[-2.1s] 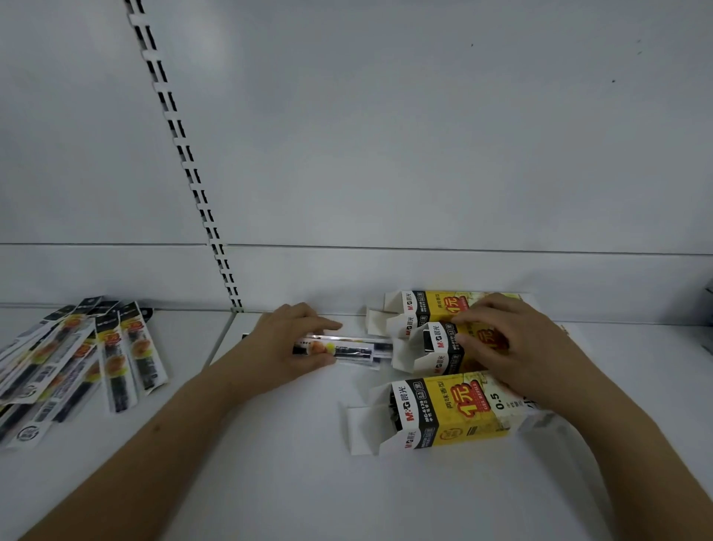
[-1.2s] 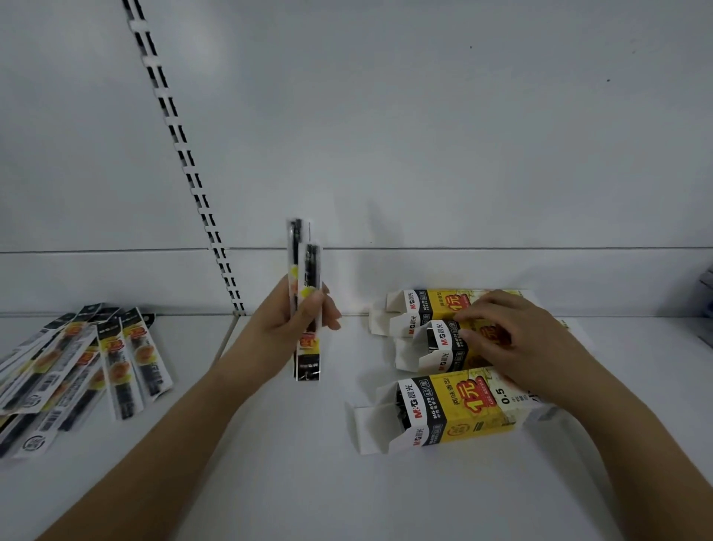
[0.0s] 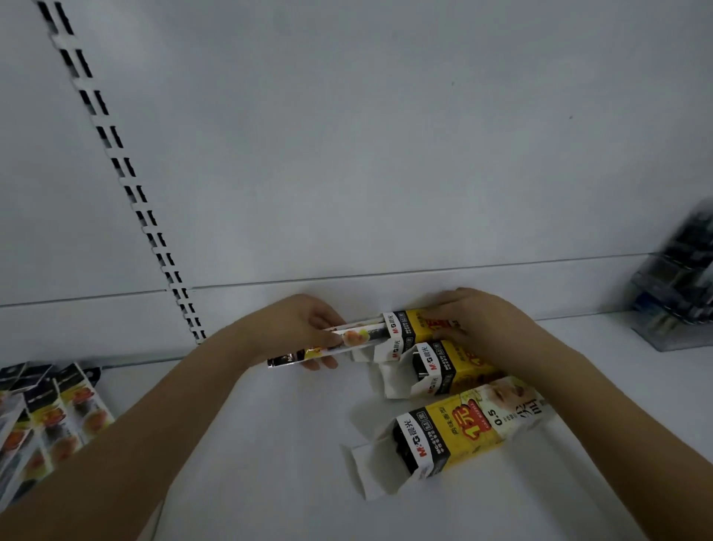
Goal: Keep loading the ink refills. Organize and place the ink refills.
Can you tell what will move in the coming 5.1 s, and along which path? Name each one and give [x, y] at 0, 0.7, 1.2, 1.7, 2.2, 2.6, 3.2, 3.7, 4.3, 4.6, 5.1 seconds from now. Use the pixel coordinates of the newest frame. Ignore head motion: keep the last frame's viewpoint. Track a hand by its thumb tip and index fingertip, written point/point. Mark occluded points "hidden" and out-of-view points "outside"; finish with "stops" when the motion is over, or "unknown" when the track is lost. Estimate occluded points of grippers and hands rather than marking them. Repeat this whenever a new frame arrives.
small bunch of packaged ink refills: [332, 342] [361, 332] [373, 333] hidden hidden hidden hidden hidden hidden hidden hidden
bunch of packaged ink refills: [67, 422] [67, 422] [67, 422] [67, 422] [67, 422] [67, 422] [63, 427] [44, 393] outside outside [14, 391]
left hand: [343, 337]/[347, 335] [362, 337]/[366, 332] [380, 333]/[383, 333] [367, 342]/[389, 337] [264, 385]/[281, 360] outside outside outside outside outside outside
right hand: [429, 324]/[413, 308] [432, 323]/[418, 309] [432, 324]/[417, 312] [433, 325]/[418, 314] [367, 268]/[355, 258] [51, 378]/[92, 352] [40, 436]/[55, 439] [3, 406]/[6, 407] outside outside outside/[1, 389]

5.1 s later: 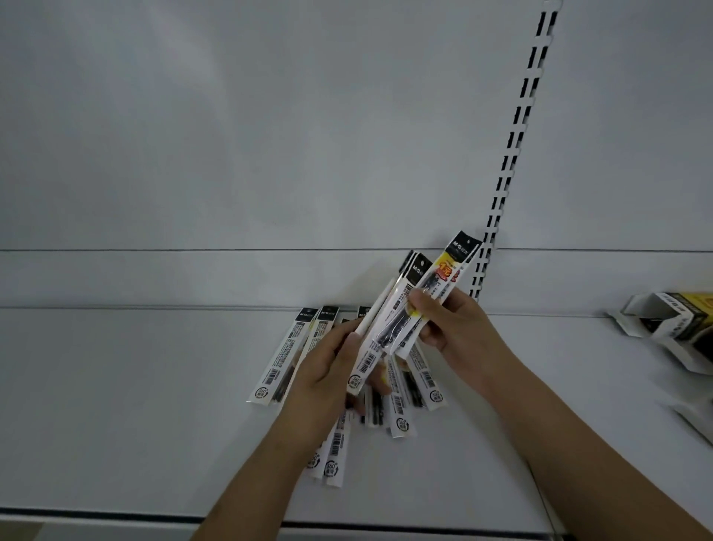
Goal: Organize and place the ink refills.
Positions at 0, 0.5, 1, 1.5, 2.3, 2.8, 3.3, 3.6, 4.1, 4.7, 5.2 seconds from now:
bunch of packaged ink refills: [407, 307] [393, 315] [413, 312] [474, 288] [580, 288] [592, 296] [586, 295] [582, 292] [600, 298] [617, 299] [626, 305]
left hand: [359, 335]/[382, 326] [367, 335]/[381, 312] [397, 363]/[386, 307] [464, 339]/[459, 346] [648, 296]/[629, 284] [658, 305]/[641, 304] [660, 294]/[642, 304] [648, 303]/[644, 309] [638, 275]/[655, 301] [628, 279]/[640, 296] [603, 282]/[618, 294]
right hand: [413, 293]/[409, 303] [385, 328]/[374, 327] [403, 299]/[388, 298] [461, 304]/[460, 293] outside outside outside stops

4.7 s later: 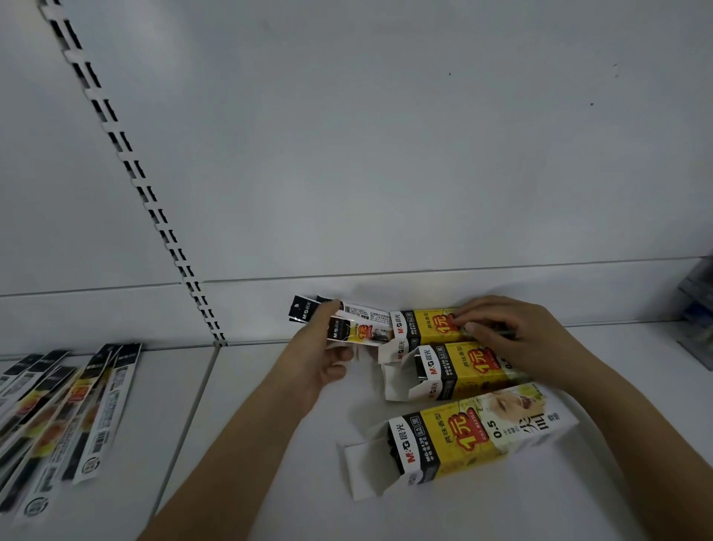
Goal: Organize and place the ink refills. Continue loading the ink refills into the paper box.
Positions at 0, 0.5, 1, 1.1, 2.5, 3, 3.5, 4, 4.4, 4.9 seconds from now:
bunch of packaged ink refills: [351, 322] [362, 328] [375, 331] [376, 332] hidden hidden hidden hidden hidden hidden
left hand: [345, 305]/[358, 322] [324, 309]/[340, 320] [359, 336]/[370, 333] [354, 337]/[368, 329] [346, 349]/[373, 334] [211, 426]/[242, 394] outside outside outside outside
right hand: [468, 327]/[452, 320] [467, 328]/[453, 322] [468, 328]/[453, 322] [468, 328]/[453, 321] [466, 325]/[452, 321] [229, 295]/[231, 256] outside [4, 406]/[13, 376] [13, 401]/[27, 367] [10, 403]/[23, 369]

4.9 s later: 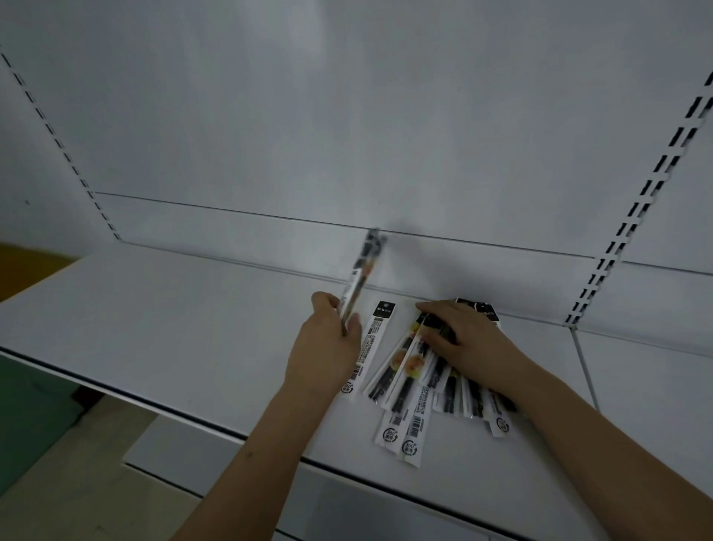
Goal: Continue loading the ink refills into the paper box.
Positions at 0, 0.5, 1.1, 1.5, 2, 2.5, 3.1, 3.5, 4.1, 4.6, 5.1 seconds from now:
bunch of packaged ink refills: [359, 284] [380, 307] [351, 282] [367, 284] [413, 269] outside outside outside outside outside outside
left hand: [357, 312]/[338, 308] [367, 323]/[349, 328] [374, 306]/[369, 316] [378, 314]/[370, 329] [397, 268]/[443, 292] outside outside outside outside outside outside
right hand: [422, 327]/[417, 301] [423, 328]/[416, 304] [422, 329]/[415, 304] [421, 327]/[414, 304] [481, 306]/[476, 284] outside outside outside outside outside outside

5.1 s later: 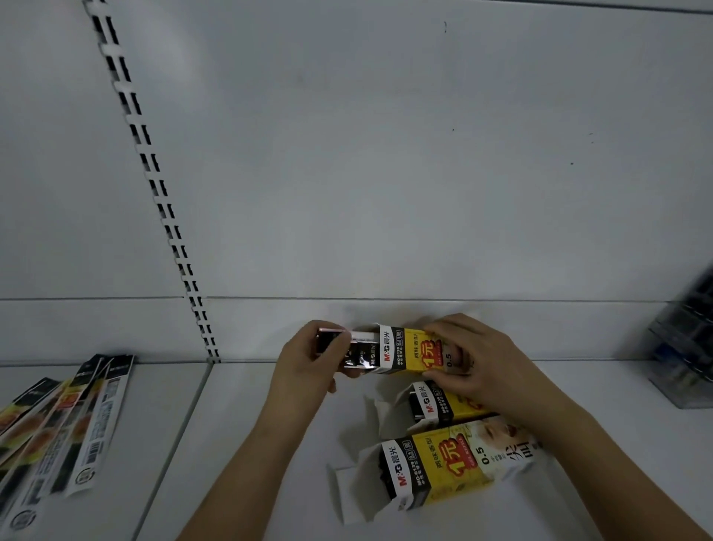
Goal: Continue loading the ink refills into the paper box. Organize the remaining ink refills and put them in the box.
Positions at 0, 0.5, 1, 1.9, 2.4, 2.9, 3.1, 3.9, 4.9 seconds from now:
bunch of packaged ink refills: [351, 348] [370, 353] [369, 357] hidden hidden hidden hidden hidden hidden
yellow M&G paper refill box: [430, 351] [432, 355] [431, 360] [442, 357] stops
left hand: [344, 335]/[348, 337] [363, 358]/[364, 353] [372, 357]/[375, 356] [355, 368]/[366, 367] [148, 438]/[158, 415] outside outside outside outside
right hand: [424, 372]/[415, 327] [426, 376]/[418, 330] [425, 379]/[418, 332] [433, 353]/[420, 335] [154, 312]/[155, 278] [7, 427]/[29, 385] [15, 416]/[35, 373] outside [15, 361]/[9, 371]

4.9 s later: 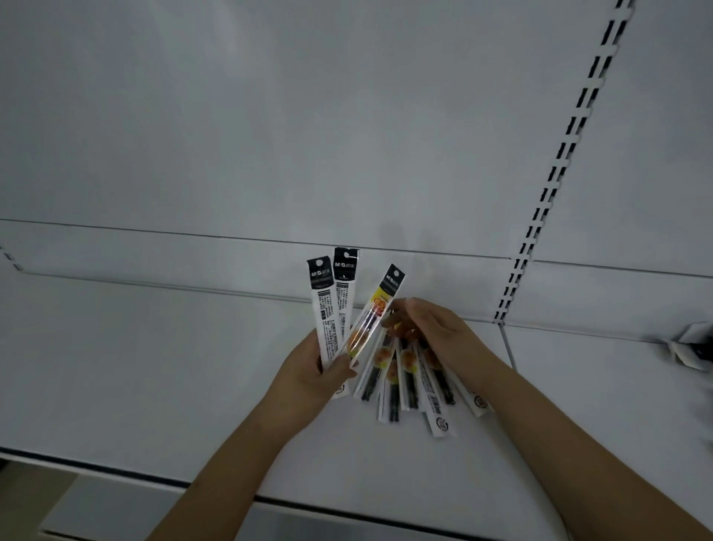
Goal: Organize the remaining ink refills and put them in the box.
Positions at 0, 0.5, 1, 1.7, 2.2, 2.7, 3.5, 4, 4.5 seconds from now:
bunch of packaged ink refills: [348, 320] [366, 311] [676, 312] outside outside outside outside outside outside
left hand: [345, 352]/[351, 325] [390, 346]/[396, 328] [646, 320]/[655, 330] [693, 305]/[698, 322] outside/[694, 305] [701, 304]/[684, 339] outside outside [710, 291]/[708, 279]
right hand: [409, 298]/[385, 307] [473, 308]/[447, 312] outside outside outside outside outside outside outside

